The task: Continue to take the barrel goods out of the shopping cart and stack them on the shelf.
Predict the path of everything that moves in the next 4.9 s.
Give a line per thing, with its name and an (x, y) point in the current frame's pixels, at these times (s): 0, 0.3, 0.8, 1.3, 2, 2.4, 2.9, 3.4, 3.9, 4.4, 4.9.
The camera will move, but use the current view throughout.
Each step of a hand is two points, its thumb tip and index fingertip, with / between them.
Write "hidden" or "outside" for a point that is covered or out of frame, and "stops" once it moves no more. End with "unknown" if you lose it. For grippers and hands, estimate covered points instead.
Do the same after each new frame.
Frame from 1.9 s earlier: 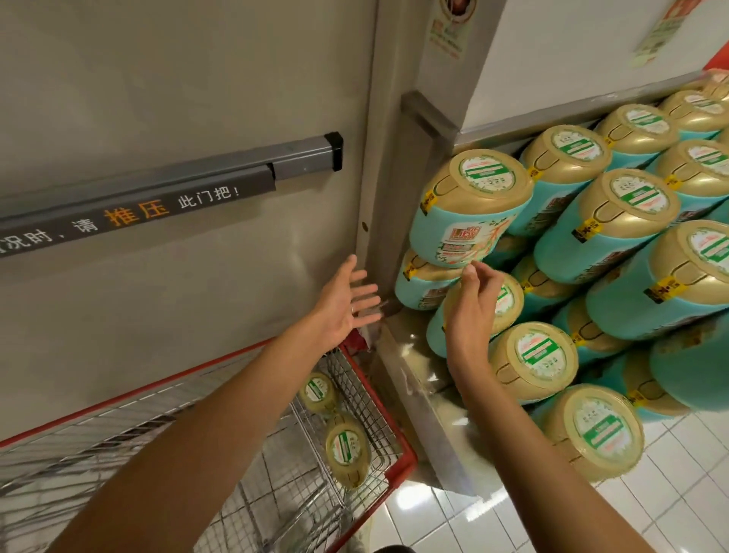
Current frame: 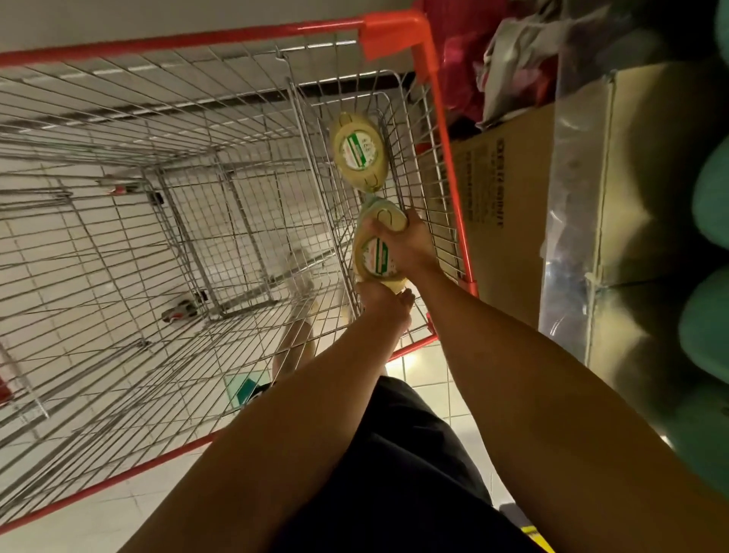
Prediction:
teal barrel with gold lid: (380, 242) (382, 240) (379, 238) (383, 237) (361, 302) (577, 443) hidden hidden hidden hidden hidden
left hand: (367, 274)/(390, 274) (361, 278)/(377, 264) (367, 266)/(379, 247) (377, 264)/(390, 245) (262, 264)/(345, 283) (314, 279)/(403, 231) unknown
right hand: (367, 222)/(387, 217) (371, 212)/(392, 212) (367, 205)/(381, 210) (358, 186)/(387, 179) (443, 192)/(419, 203) outside/(709, 321) unknown

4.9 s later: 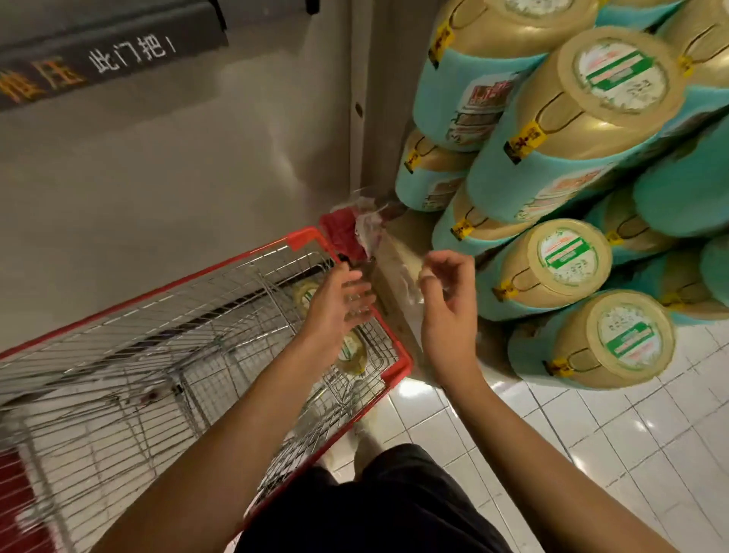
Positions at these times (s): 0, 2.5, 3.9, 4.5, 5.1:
teal barrel with gold lid: (351, 352) (323, 323) (581, 289) (675, 228) (667, 225)
left hand: (348, 268)/(363, 277) (305, 338)/(324, 344) (486, 266)/(535, 294) (591, 211)/(575, 216) (560, 250)/(551, 244)
right hand: (424, 275)/(427, 261) (288, 294)/(312, 299) (715, 274)/(643, 243) outside outside/(712, 224)

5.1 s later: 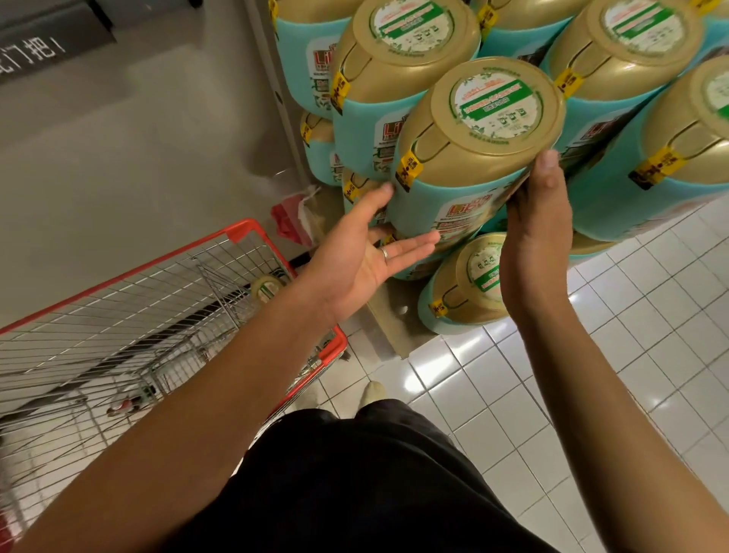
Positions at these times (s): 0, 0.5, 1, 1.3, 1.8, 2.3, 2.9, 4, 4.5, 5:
teal barrel with gold lid: (267, 290) (267, 290) (267, 290) (267, 290) (262, 290) (258, 287) (232, 276) (142, 318) (271, 310) (391, 355)
left hand: (392, 189)/(403, 189) (256, 238)/(289, 242) (182, 308)/(205, 309) (194, 303)/(210, 306) (226, 297)/(225, 300) (209, 294)/(215, 298) (221, 325)/(217, 319) (122, 285)/(147, 303) (242, 292)/(276, 293) (329, 327)/(386, 335)
right hand: (547, 153)/(511, 149) (370, 278)/(388, 254) (217, 276)/(223, 270) (232, 288)/(241, 281) (259, 307)/(268, 276) (252, 311)/(265, 272) (223, 303)/(249, 259) (140, 299)/(177, 292) (273, 286)/(264, 304) (460, 353)/(420, 335)

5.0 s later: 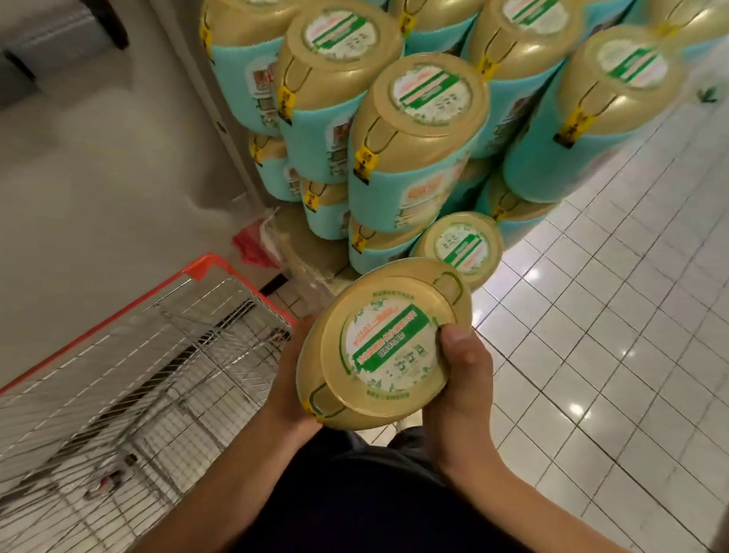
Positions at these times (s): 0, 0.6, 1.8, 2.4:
teal barrel with gold lid: (384, 342) (529, 239) (468, 212) (454, 213)
left hand: (317, 333)/(374, 327) (423, 258)/(436, 235) (480, 297)/(414, 276) (454, 316)/(404, 283)
right hand: (448, 316)/(407, 313) (624, 198)/(565, 200) (501, 274)/(498, 209) (495, 275)/(502, 209)

